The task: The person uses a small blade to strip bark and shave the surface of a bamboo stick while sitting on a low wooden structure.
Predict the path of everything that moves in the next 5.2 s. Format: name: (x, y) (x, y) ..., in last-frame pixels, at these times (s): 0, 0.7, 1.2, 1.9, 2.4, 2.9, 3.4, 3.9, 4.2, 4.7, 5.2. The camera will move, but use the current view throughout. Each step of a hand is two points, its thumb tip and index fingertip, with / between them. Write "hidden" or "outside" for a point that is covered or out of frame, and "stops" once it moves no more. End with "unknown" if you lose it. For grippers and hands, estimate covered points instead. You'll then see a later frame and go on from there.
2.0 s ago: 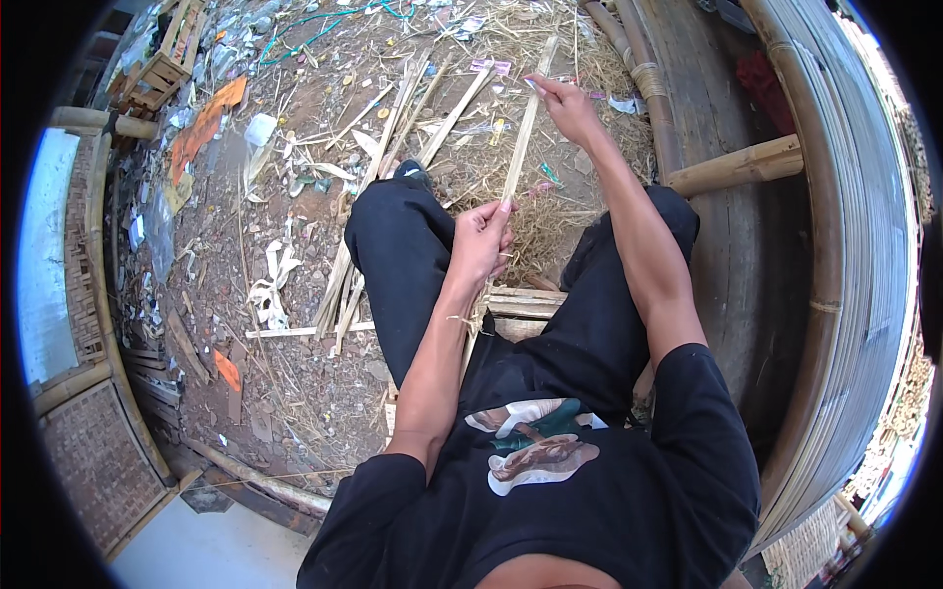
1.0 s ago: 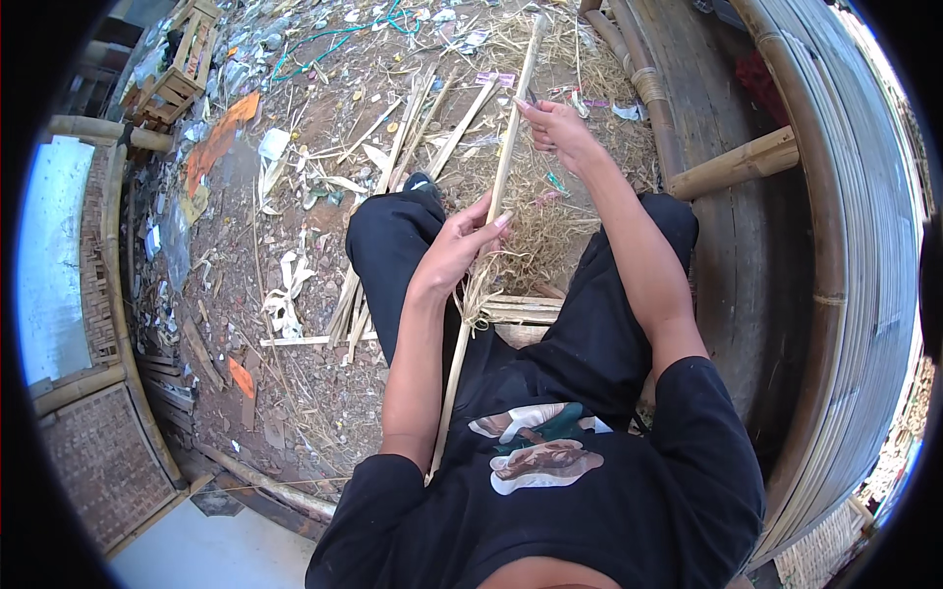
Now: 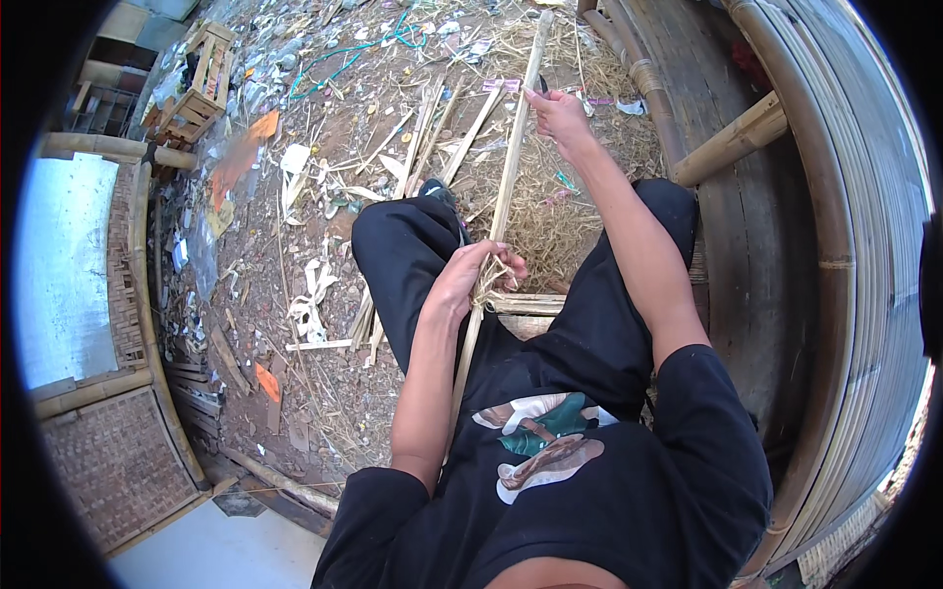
long bamboo strip: (505, 194) (523, 186) (509, 190) (510, 205) (512, 204) (506, 202) (512, 201) (501, 204) (506, 202) (506, 208) (521, 203)
small knife: (542, 85) (569, 80) (518, 128) (520, 138) (529, 145) (546, 151) (518, 145) (494, 184) (512, 157) (499, 184) (536, 115)
left hand: (500, 235)/(509, 248) (513, 220)/(527, 238) (506, 228)/(510, 242) (509, 229)/(507, 244) (509, 230)/(508, 245) (503, 227)/(504, 241) (509, 229)/(508, 241) (500, 226)/(499, 238) (504, 225)/(504, 237) (505, 229)/(503, 241) (519, 231)/(514, 242)
right hand: (524, 89)/(531, 99) (552, 81)/(558, 95) (526, 129)/(512, 117) (525, 137)/(515, 124) (516, 146)/(518, 131) (536, 157)/(532, 139) (524, 147)/(509, 134) (505, 180)/(488, 171) (522, 157)/(504, 145) (509, 180)/(494, 170) (538, 112)/(529, 102)

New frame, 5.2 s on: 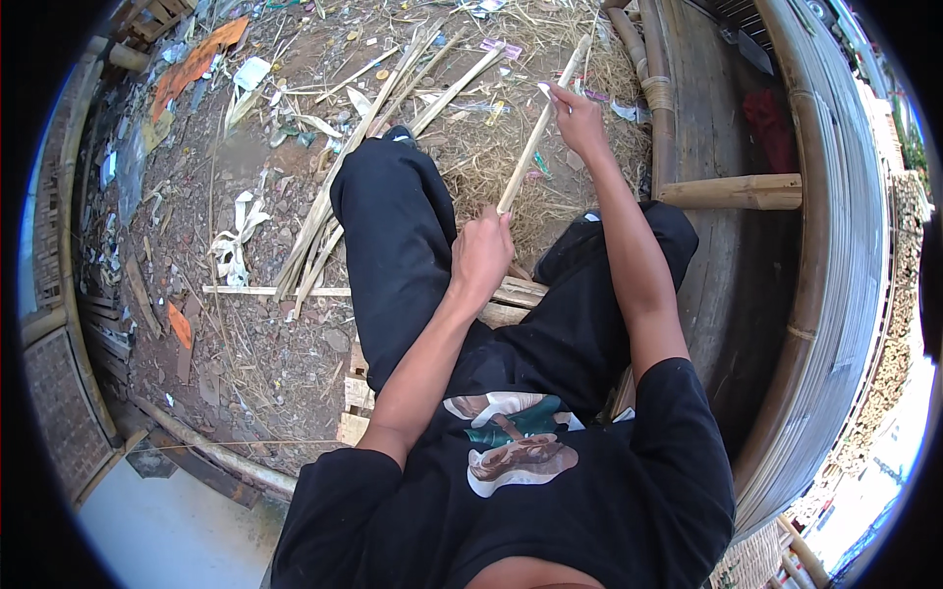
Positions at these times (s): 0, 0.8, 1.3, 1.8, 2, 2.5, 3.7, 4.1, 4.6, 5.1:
small knife: (550, 94) (558, 98) (565, 98) (564, 97) (561, 92) (555, 107) (555, 85) (562, 74) (553, 62) (547, 77)
right hand: (553, 92)/(547, 79) (558, 97)/(555, 86) (555, 91)/(559, 88) (557, 88)/(559, 87) (556, 85)/(557, 82) (545, 98)/(545, 91) (541, 90)/(542, 93) (566, 79)/(560, 63) (561, 67)/(551, 47) (555, 78)/(546, 62)

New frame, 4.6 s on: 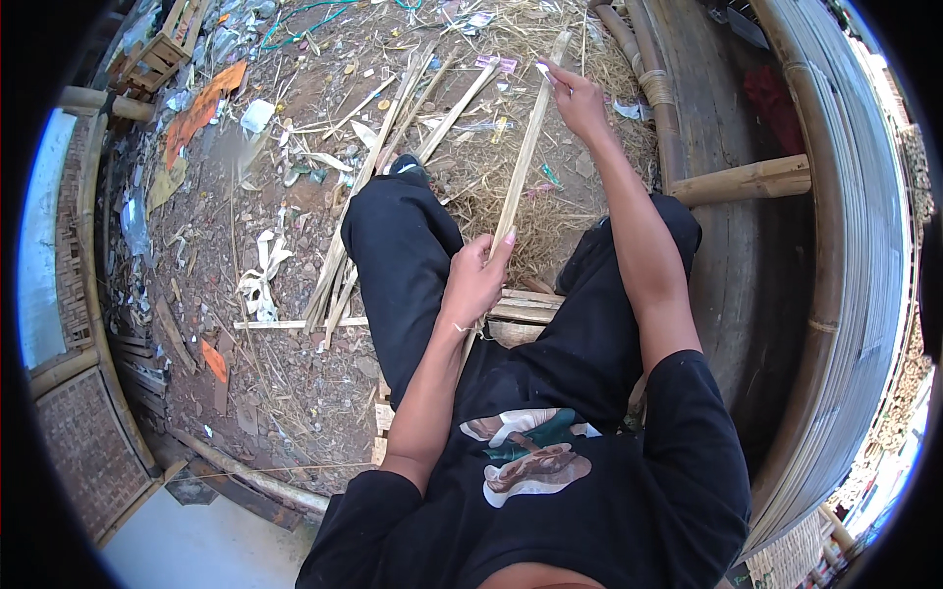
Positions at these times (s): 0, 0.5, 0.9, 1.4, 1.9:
small knife: (547, 74) (544, 89) (539, 98) (553, 99) (546, 106)
right hand: (555, 78)/(543, 59) (551, 90)/(541, 74) (545, 97)/(529, 79) (542, 94)/(539, 83) (534, 98)/(534, 93)

